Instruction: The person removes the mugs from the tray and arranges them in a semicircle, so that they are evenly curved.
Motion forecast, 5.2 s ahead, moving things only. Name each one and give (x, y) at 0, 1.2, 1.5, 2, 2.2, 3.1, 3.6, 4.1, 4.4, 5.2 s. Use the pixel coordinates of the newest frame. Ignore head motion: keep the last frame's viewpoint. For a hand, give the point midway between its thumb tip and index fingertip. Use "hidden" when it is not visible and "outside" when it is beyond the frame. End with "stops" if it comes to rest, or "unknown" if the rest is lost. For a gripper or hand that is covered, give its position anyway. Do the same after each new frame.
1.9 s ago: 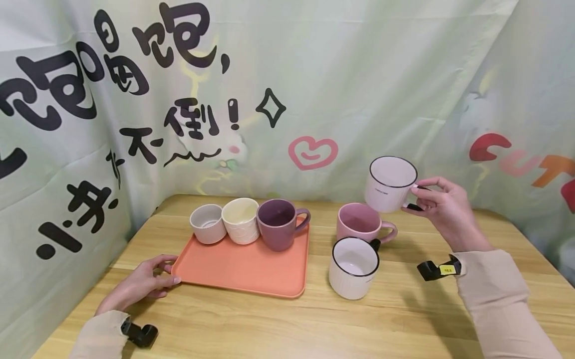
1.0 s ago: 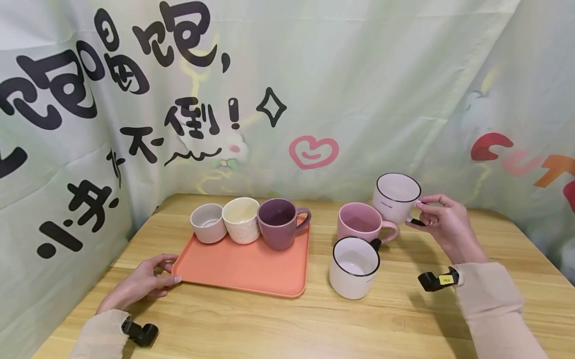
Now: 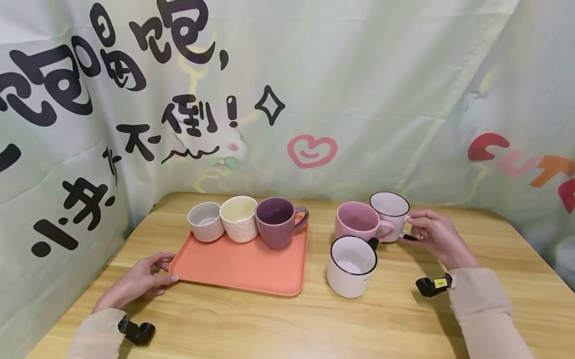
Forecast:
right hand: (415, 219) (413, 215) (411, 213) (412, 213) (412, 213) (422, 210) (408, 170) (363, 158) (341, 163) (301, 181)

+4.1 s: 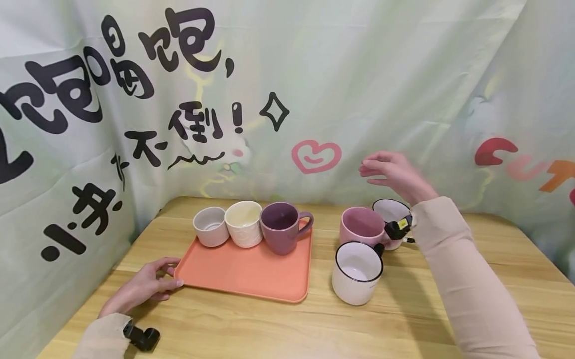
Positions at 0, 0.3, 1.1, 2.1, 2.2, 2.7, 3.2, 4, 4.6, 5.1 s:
dark purple mug: (280, 227) (280, 227) (280, 227) (280, 228) (281, 228) (280, 228) (285, 219) (295, 191) (308, 191) (324, 184)
right hand: (368, 163) (345, 168) (305, 186) (297, 212) (298, 214) (297, 217) (301, 207) (316, 183) (336, 186) (353, 181)

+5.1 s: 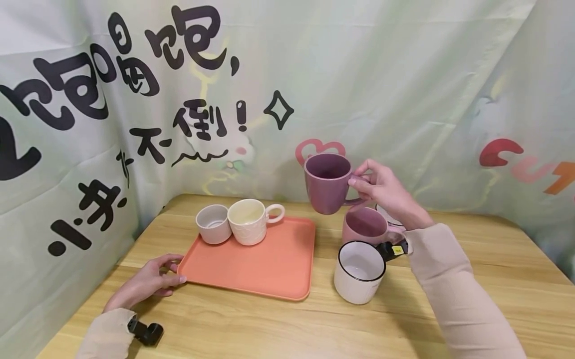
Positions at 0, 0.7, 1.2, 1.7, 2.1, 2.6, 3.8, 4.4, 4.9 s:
dark purple mug: (327, 183) (359, 182) (380, 182) (406, 184) (423, 188) (443, 193) (440, 216) (437, 219) (435, 218)
right hand: (357, 181) (389, 183) (412, 185) (439, 190) (458, 195) (480, 200) (470, 223) (460, 230) (458, 234)

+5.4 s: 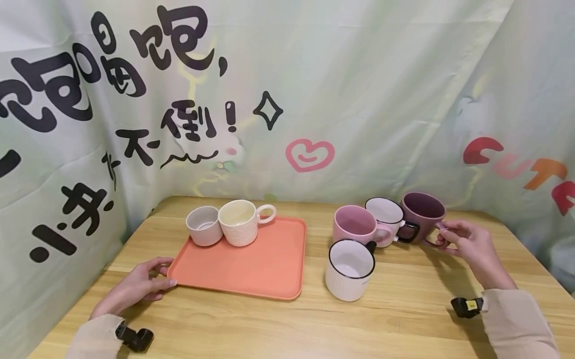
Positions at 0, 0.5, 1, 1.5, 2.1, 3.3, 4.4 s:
right hand: (443, 230) (443, 230) (451, 213) (427, 171) (379, 155) (302, 167) (272, 191)

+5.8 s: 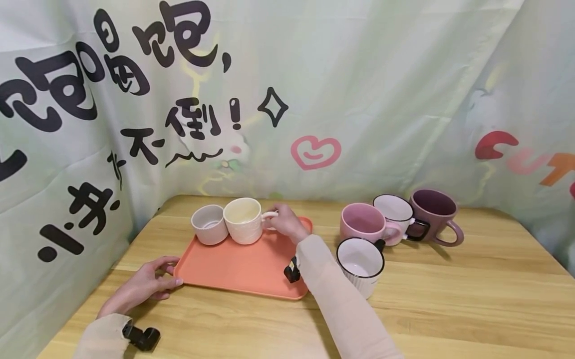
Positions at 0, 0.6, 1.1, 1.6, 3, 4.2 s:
cream textured mug: (243, 220) (243, 219) (245, 205) (247, 195) (288, 174) (339, 180)
right hand: (267, 221) (264, 221) (266, 208) (269, 198) (314, 179) (369, 187)

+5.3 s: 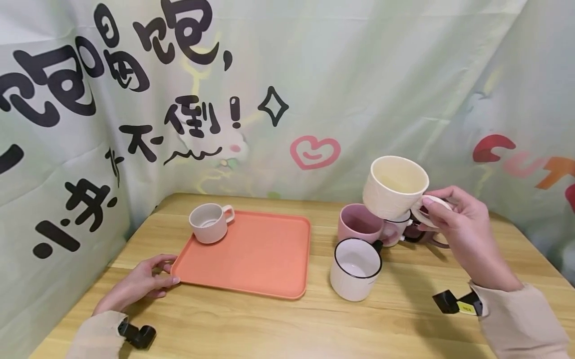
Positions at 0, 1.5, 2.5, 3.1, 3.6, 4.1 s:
cream textured mug: (395, 187) (474, 199) (497, 211) (493, 230) (478, 238) (472, 238)
right hand: (427, 199) (515, 217) (537, 230) (526, 245) (500, 258) (494, 257)

